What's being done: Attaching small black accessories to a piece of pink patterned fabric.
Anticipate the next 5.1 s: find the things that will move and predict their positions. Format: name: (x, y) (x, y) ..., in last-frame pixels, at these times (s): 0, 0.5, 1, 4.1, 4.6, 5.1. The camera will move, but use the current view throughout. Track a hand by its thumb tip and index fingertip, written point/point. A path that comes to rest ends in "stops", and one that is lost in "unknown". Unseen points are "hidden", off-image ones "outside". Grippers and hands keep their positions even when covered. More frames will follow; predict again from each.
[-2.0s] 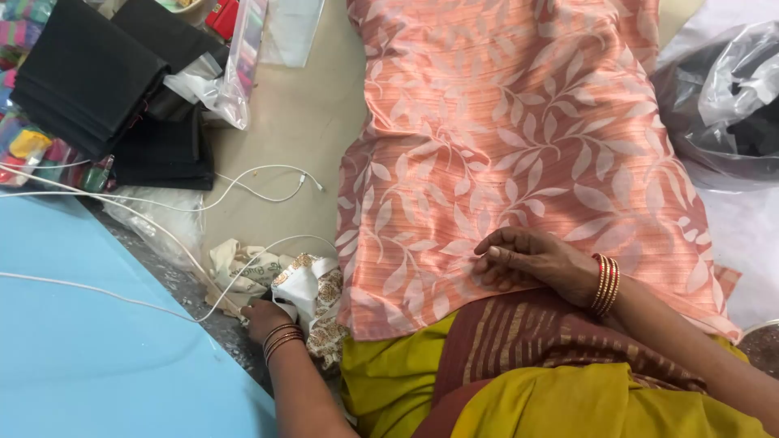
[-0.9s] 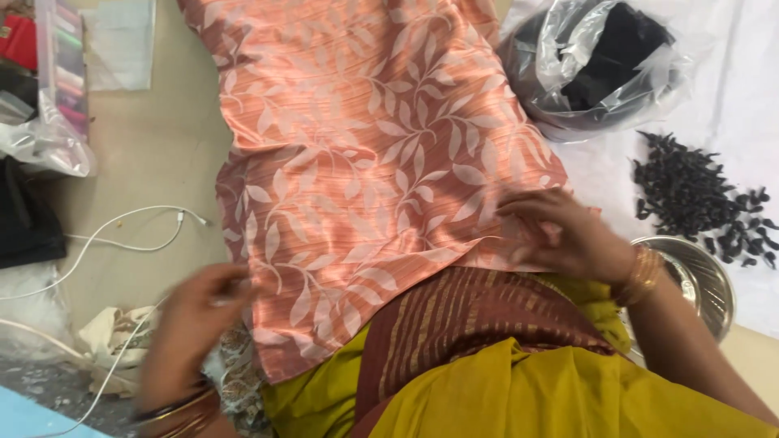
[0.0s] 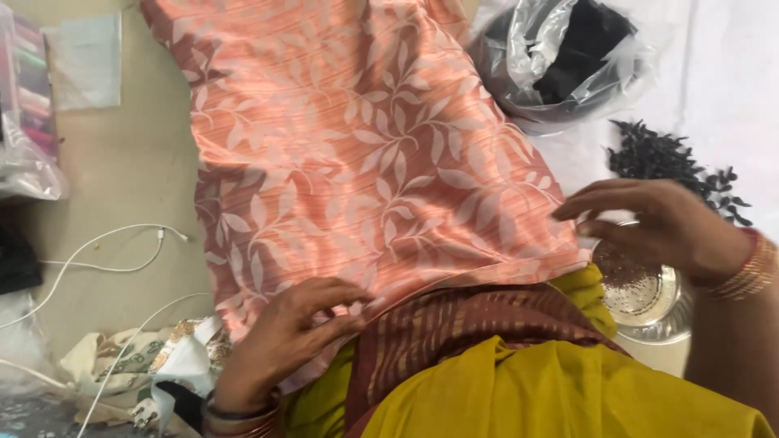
pink leaf-patterned fabric: (365, 152) (363, 147) (394, 156) (343, 126) stops
small black mesh fabric piece: hidden hidden hidden (605, 59) (450, 187) (394, 224)
left hand: (366, 319)/(374, 296) (423, 327)/(427, 314) (450, 315)/(448, 309) (435, 301)/(437, 292) (416, 249)/(399, 232) (387, 232)/(382, 234)
right hand: (579, 238)/(559, 220) (551, 276)/(530, 268) (625, 250)/(602, 232) (614, 48)/(612, 39) (455, 195)/(445, 184) (404, 238)/(397, 226)

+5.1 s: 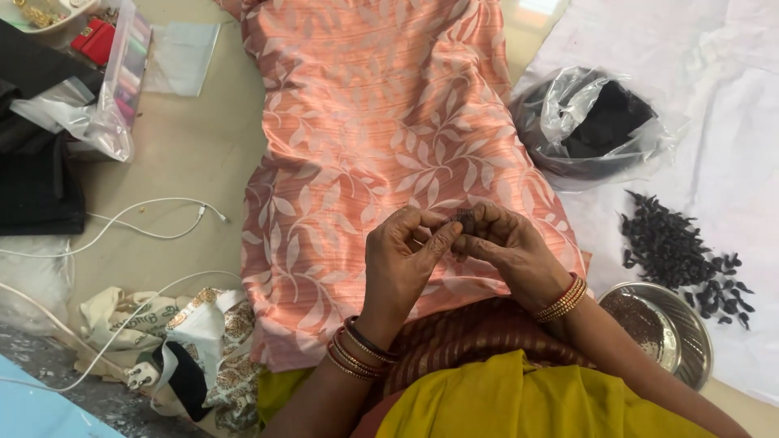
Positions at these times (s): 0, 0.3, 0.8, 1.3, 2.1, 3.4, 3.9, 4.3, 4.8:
small black mesh fabric piece: (460, 226) (450, 242) (450, 225) (447, 228) (455, 238) (443, 240) (444, 239) (445, 239) (439, 236)
left hand: (457, 229)/(449, 231) (451, 234)/(437, 237) (458, 234)/(457, 220) (439, 224)/(452, 217) (459, 240)/(462, 229) (450, 240)/(450, 234) (449, 239)/(451, 232) stops
right hand: (463, 242)/(458, 230) (469, 240)/(462, 212) (480, 224)/(473, 215) (473, 231)/(472, 209) (662, 333)/(680, 320) (646, 335)/(667, 307) (630, 342)/(674, 316) (638, 332)/(663, 293) (651, 323)/(701, 317)

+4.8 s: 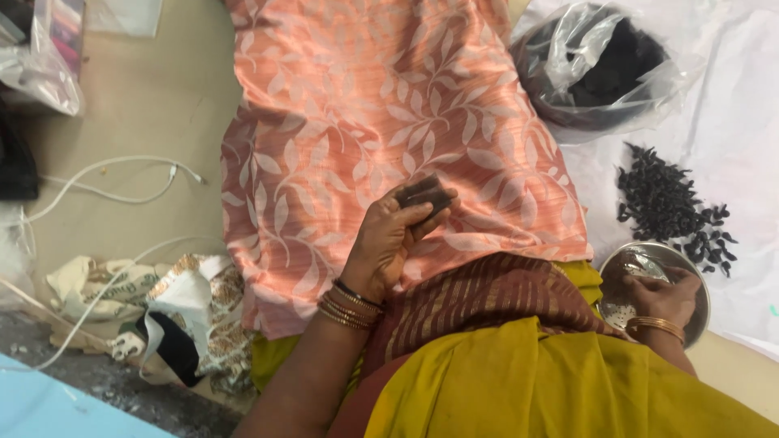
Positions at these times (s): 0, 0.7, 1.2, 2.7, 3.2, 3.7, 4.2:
small black mesh fabric piece: (422, 197) (437, 208) (427, 207) (434, 208) stops
left hand: (427, 201)/(432, 180) (436, 220)/(451, 196) (437, 227)/(454, 200) (436, 221)/(454, 199) (438, 225)/(453, 196) (434, 217)/(449, 204) (433, 212)/(452, 198)
right hand: (627, 278)/(675, 272) (487, 194)/(509, 159) (440, 205)/(442, 149) (466, 203)/(456, 190) (471, 212)/(459, 199) (468, 216)/(462, 200) (466, 213)/(464, 205)

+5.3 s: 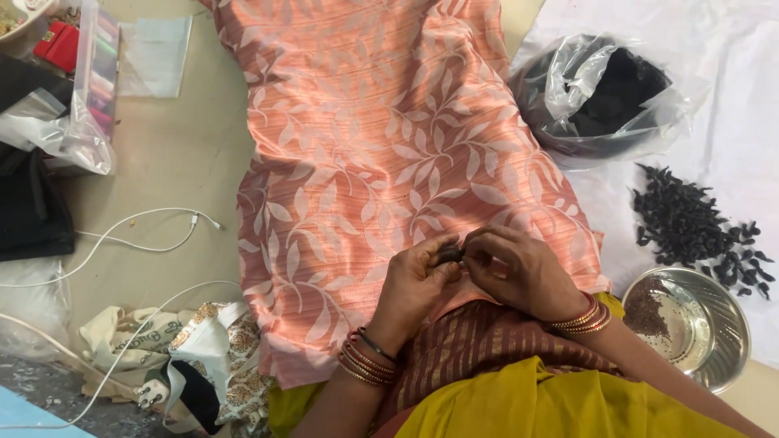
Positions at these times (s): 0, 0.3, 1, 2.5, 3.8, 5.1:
small black mesh fabric piece: (450, 253) (449, 254) (450, 257) (449, 263) (463, 259) (463, 267)
left hand: (458, 266)/(458, 237) (455, 269)/(463, 238) (454, 268)/(460, 231) (448, 262)/(442, 240) (459, 267)/(455, 257) (461, 272)/(459, 267)
right hand: (471, 272)/(468, 252) (466, 276)/(461, 251) (467, 267)/(454, 246) (469, 271)/(463, 253) (469, 263)/(469, 251) (468, 271)/(474, 271)

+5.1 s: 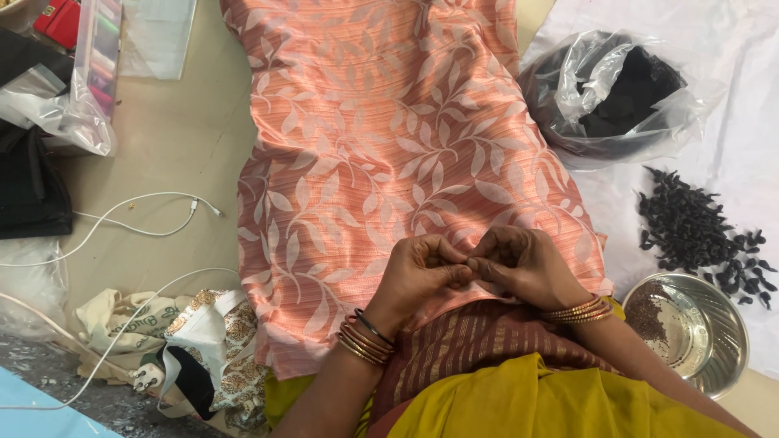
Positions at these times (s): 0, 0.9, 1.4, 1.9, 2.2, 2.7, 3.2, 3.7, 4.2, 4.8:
small black mesh fabric piece: (469, 262) (464, 273) (464, 269) (466, 260) (471, 256) (467, 257) (466, 263) (471, 266) (472, 264) (491, 256)
left hand: (466, 266)/(464, 261) (460, 276)/(450, 262) (466, 270)/(453, 264) (461, 269)/(455, 267) (463, 286)/(468, 270) (460, 259)/(437, 256) (452, 258)/(430, 254) (468, 269)/(445, 262) (471, 268)/(447, 259) (482, 253)/(463, 243)
right hand: (473, 265)/(479, 266) (484, 284)/(467, 269) (472, 267)/(479, 269) (465, 273)/(467, 266) (471, 279)/(470, 272) (471, 252)/(490, 271) (474, 267)/(471, 228) (479, 262)/(498, 237) (477, 261)/(489, 236) (503, 261)/(503, 218)

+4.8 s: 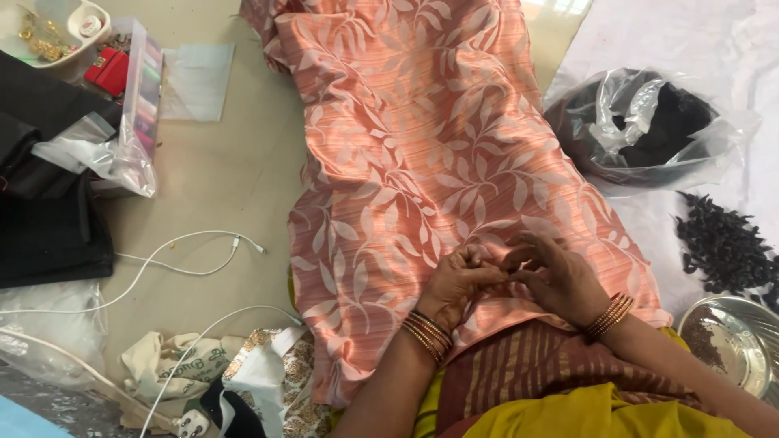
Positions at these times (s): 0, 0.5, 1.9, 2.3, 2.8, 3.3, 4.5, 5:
small black mesh fabric piece: (506, 273) (510, 276) (498, 273) (501, 266) (495, 264) (497, 269) (491, 260) (487, 269)
left hand: (497, 269)/(479, 260) (511, 277)/(494, 265) (497, 274)/(490, 273) (501, 271)/(502, 270) (485, 261)/(488, 261) (494, 270)/(494, 268) (484, 259)/(487, 260) (486, 264)/(487, 262)
right hand: (518, 277)/(516, 235) (521, 272)/(536, 247) (503, 271)/(512, 238) (509, 270)/(514, 243) (500, 269)/(495, 253) (502, 267)/(512, 252) (498, 275)/(490, 244) (486, 281)/(504, 272)

